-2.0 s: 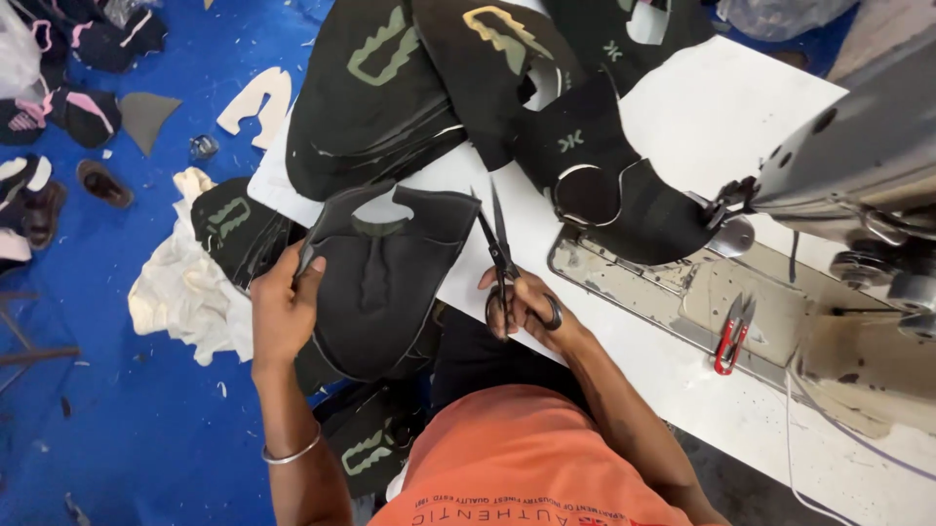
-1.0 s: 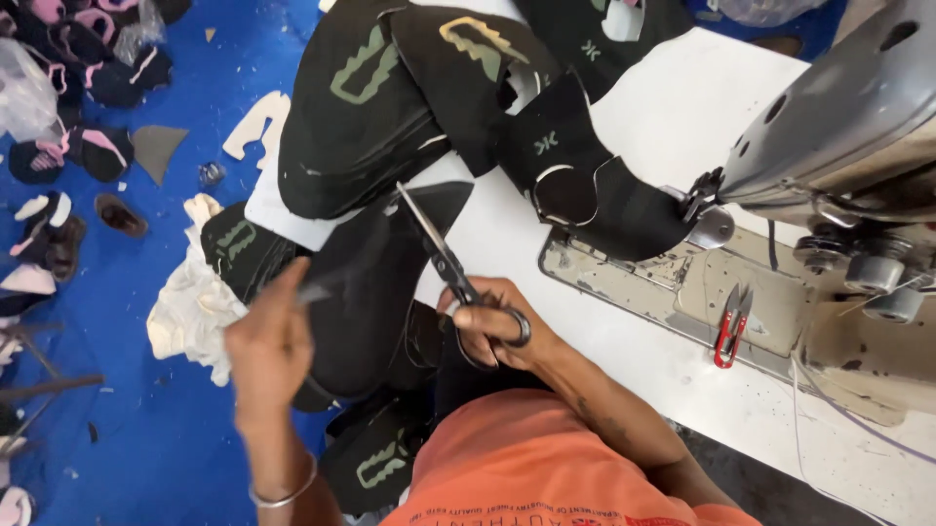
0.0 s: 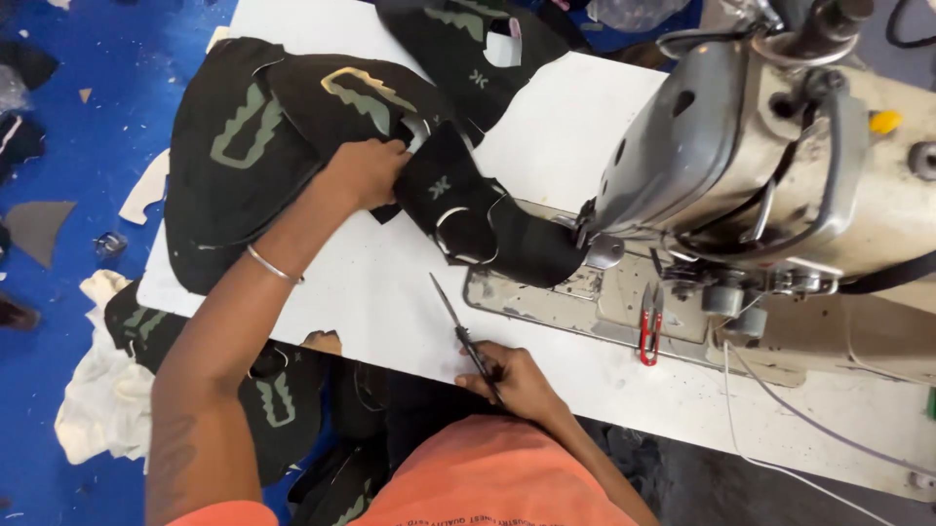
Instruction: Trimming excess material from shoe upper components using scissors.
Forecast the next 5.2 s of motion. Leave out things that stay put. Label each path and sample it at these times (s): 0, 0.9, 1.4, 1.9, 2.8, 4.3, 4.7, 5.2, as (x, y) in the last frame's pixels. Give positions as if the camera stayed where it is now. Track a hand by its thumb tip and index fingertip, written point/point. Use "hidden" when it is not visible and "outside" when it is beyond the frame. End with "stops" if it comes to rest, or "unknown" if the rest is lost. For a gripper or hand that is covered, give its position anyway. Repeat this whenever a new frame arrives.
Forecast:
black-handled scissors: (467, 340) (457, 320) (440, 396) (338, 409) (348, 356) (451, 333) (428, 292) (394, 236)
black shoe upper with yellowish logo: (358, 110) (283, 314) (234, 449) (228, 442) (237, 435) hidden hidden hidden
black shoe upper with white lining: hidden hidden (357, 299) (358, 295) (358, 295) (358, 295) (363, 323) (331, 335)
right hand: (460, 380)/(464, 355) (456, 367)/(456, 341) (478, 444)/(459, 416) (366, 433)/(353, 432) (356, 397)/(357, 384) (453, 382)/(449, 359) (423, 330)/(427, 316) (381, 261)/(392, 259)

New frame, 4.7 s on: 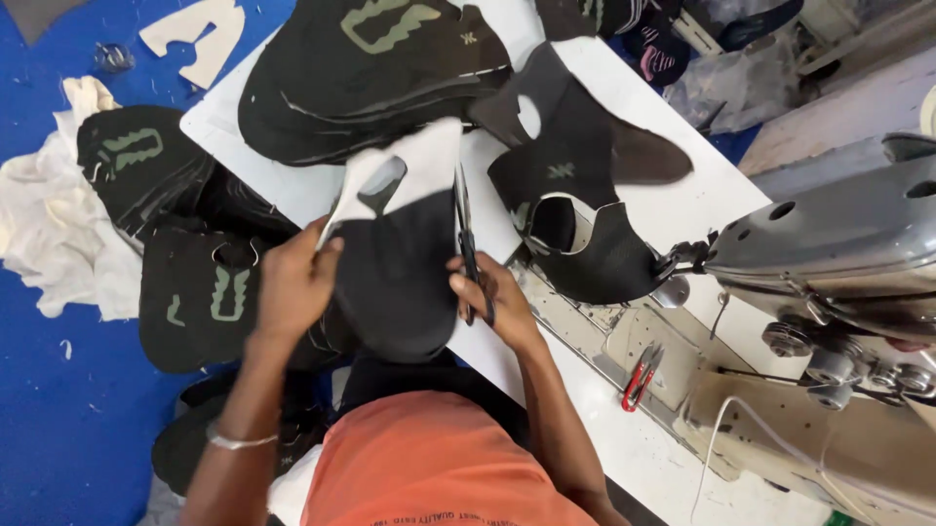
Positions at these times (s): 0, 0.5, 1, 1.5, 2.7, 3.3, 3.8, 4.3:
black-handled scissors: (467, 245) (458, 179) (461, 252) (446, 227) (477, 287) (485, 277) (497, 282) (492, 321)
black shoe upper with white lining: (398, 248) (372, 244) (366, 251) (381, 269) hidden hidden hidden hidden
black shoe upper: (578, 120) (578, 120) (578, 120) (578, 120) (550, 89) hidden hidden (96, 432)
left hand: (339, 243)/(334, 223) (308, 239)/(303, 216) (305, 229)/(298, 220) (315, 242)/(311, 227) (537, 56)/(517, 39) outside unknown
right hand: (452, 278)/(450, 268) (441, 196)/(440, 202) (466, 275)/(438, 276) (471, 257)/(423, 251) (458, 317)/(477, 318) (470, 303)/(476, 289) (479, 311)/(485, 296) (484, 363)/(474, 339)

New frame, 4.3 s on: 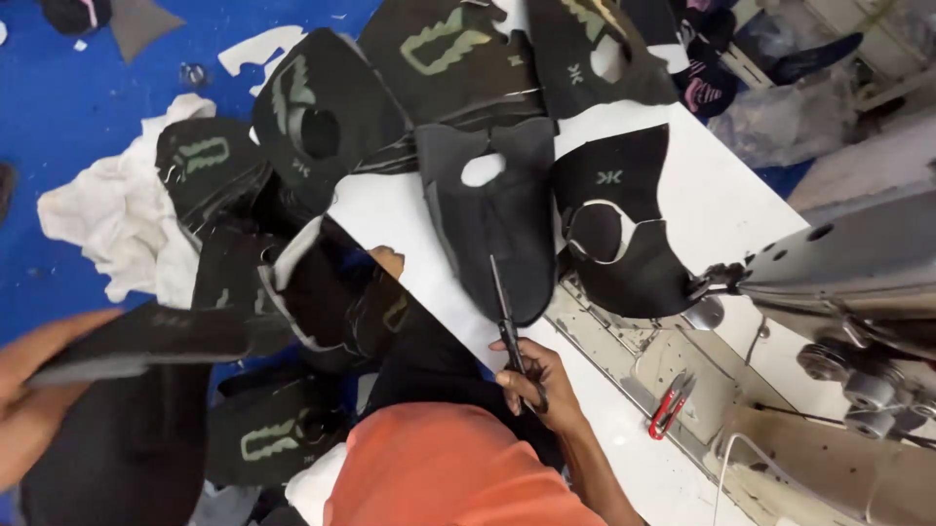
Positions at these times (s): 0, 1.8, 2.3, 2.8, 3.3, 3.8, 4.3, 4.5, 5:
black-handled scissors: (509, 333) (476, 331) (523, 427) (502, 320) (449, 306) (481, 347) (421, 245) (403, 263) (462, 297)
black shoe upper: (124, 402) hidden (490, 230) (462, 237) (380, 291) (234, 203) (321, 325) (217, 367) (439, 118)
black shoe upper: (325, 292) hidden hidden hidden hidden (356, 225) (342, 228) (338, 229) (385, 251)
black shoe upper: (493, 216) (516, 252) stops
right hand: (499, 375)/(491, 351) (461, 372)/(460, 344) (538, 496)/(491, 435) (546, 351)/(452, 314) (487, 359)/(423, 320) (471, 393)/(454, 350) (482, 269)/(374, 258) (461, 286)/(369, 264) (464, 332)/(442, 295)

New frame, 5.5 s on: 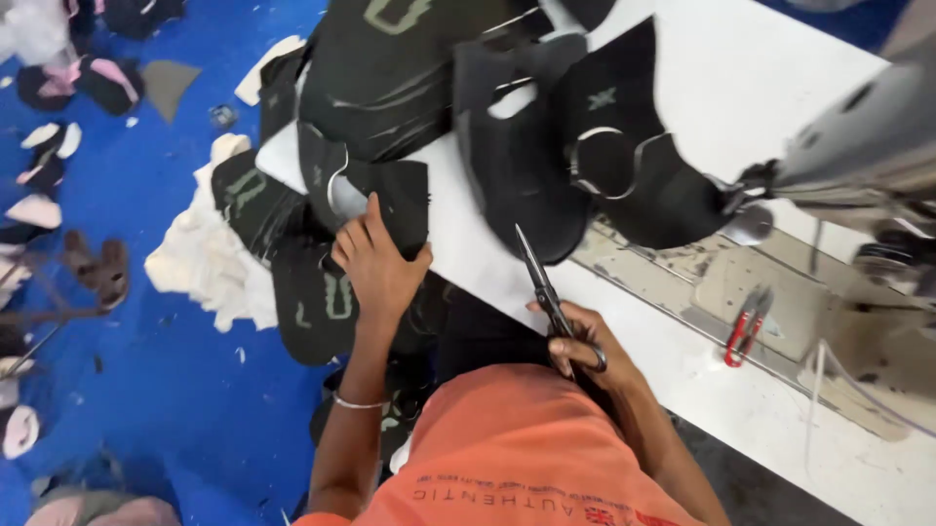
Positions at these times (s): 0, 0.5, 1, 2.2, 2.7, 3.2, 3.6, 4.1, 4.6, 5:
black-handled scissors: (547, 300) (428, 267) (468, 254) (461, 214) (474, 186) (485, 236) (517, 255) (514, 289) (504, 247) (498, 255)
black shoe upper: (373, 197) (375, 324) (390, 315) (341, 351) (327, 356) (434, 142) outside stops
black shoe upper: hidden (294, 189) hidden (472, 115) (392, 153) (405, 172) (391, 195) (443, 249) (427, 231) (429, 268)
left hand: (432, 253)/(371, 199) (376, 383)/(357, 293) (348, 407)/(366, 341) (342, 401)/(279, 376) (324, 389)/(254, 371) outside (333, 144)/(307, 151) (391, 197)/(368, 181) (375, 227)/(378, 195) (365, 236)/(353, 221)
right hand: (550, 343)/(529, 313) (475, 261)/(437, 313) (515, 252)/(458, 269) (552, 237)/(413, 223) (469, 257)/(450, 200) (482, 277)/(479, 254) (508, 303)/(503, 266) (559, 353)/(482, 306) (553, 293)/(475, 254) (494, 322)/(479, 253)

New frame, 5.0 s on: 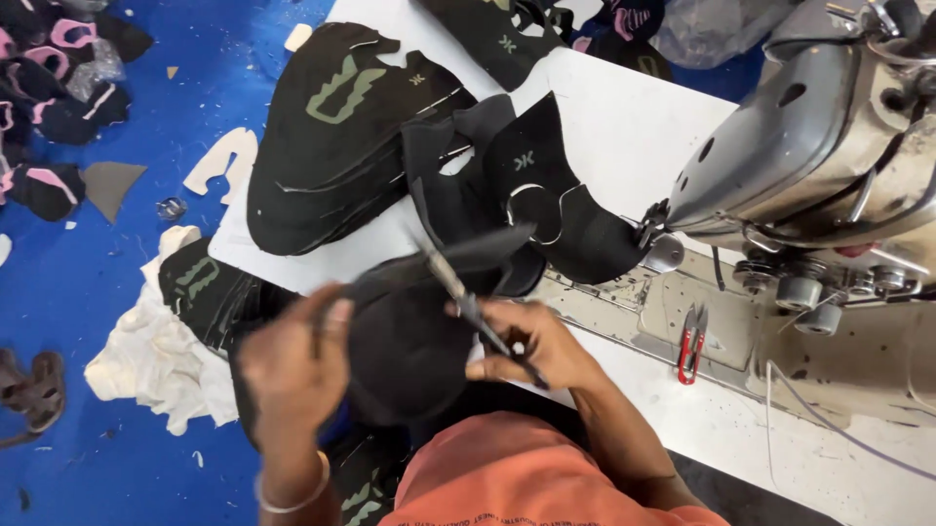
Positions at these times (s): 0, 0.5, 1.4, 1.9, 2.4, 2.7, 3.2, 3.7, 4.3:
black-handled scissors: (471, 310) (473, 296) (558, 310) (554, 302) (541, 318) (496, 340) (405, 270) (394, 276) (391, 262)
black shoe upper: (461, 190) (461, 190) (478, 106) (344, 224) (186, 364) (238, 374) (236, 356) (240, 351) (287, 346)
black shoe upper: hidden hidden hidden hidden (407, 216) (374, 258) (384, 231) stops
black shoe upper: hidden hidden hidden hidden (619, 103) (538, 151) (522, 124) stops
left hand: (345, 301)/(334, 288) (347, 302)/(338, 273) (437, 105)/(427, 105) unknown
right hand: (472, 375)/(453, 309) (461, 354)/(478, 289) (545, 348)/(558, 314) (537, 335)/(552, 303) (544, 363)/(536, 331) (526, 386)/(489, 360) (428, 285)/(390, 289) (425, 291)/(384, 292) (447, 251)/(382, 287)

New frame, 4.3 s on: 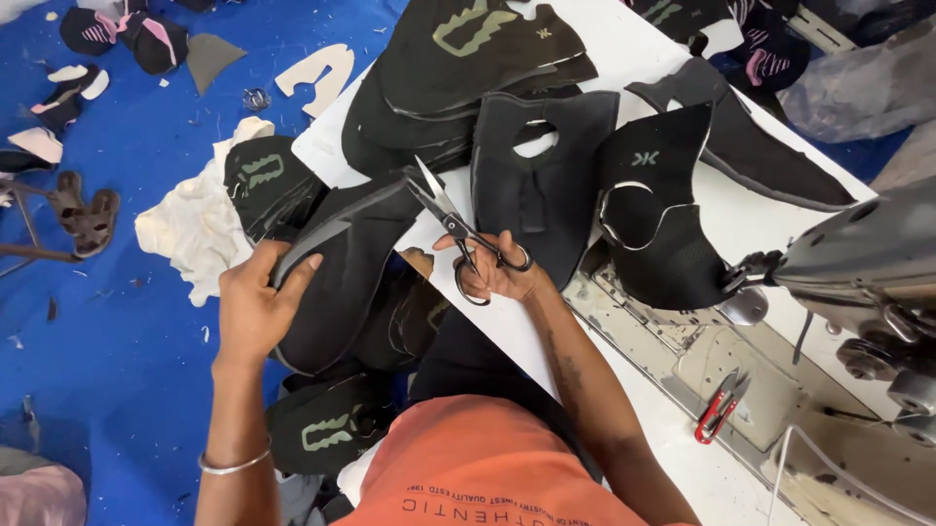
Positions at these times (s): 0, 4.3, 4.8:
black-handled scissors: (455, 226) (416, 275) (409, 270)
right hand: (514, 236)/(435, 248) (410, 291)/(413, 304) (394, 289)/(401, 299)

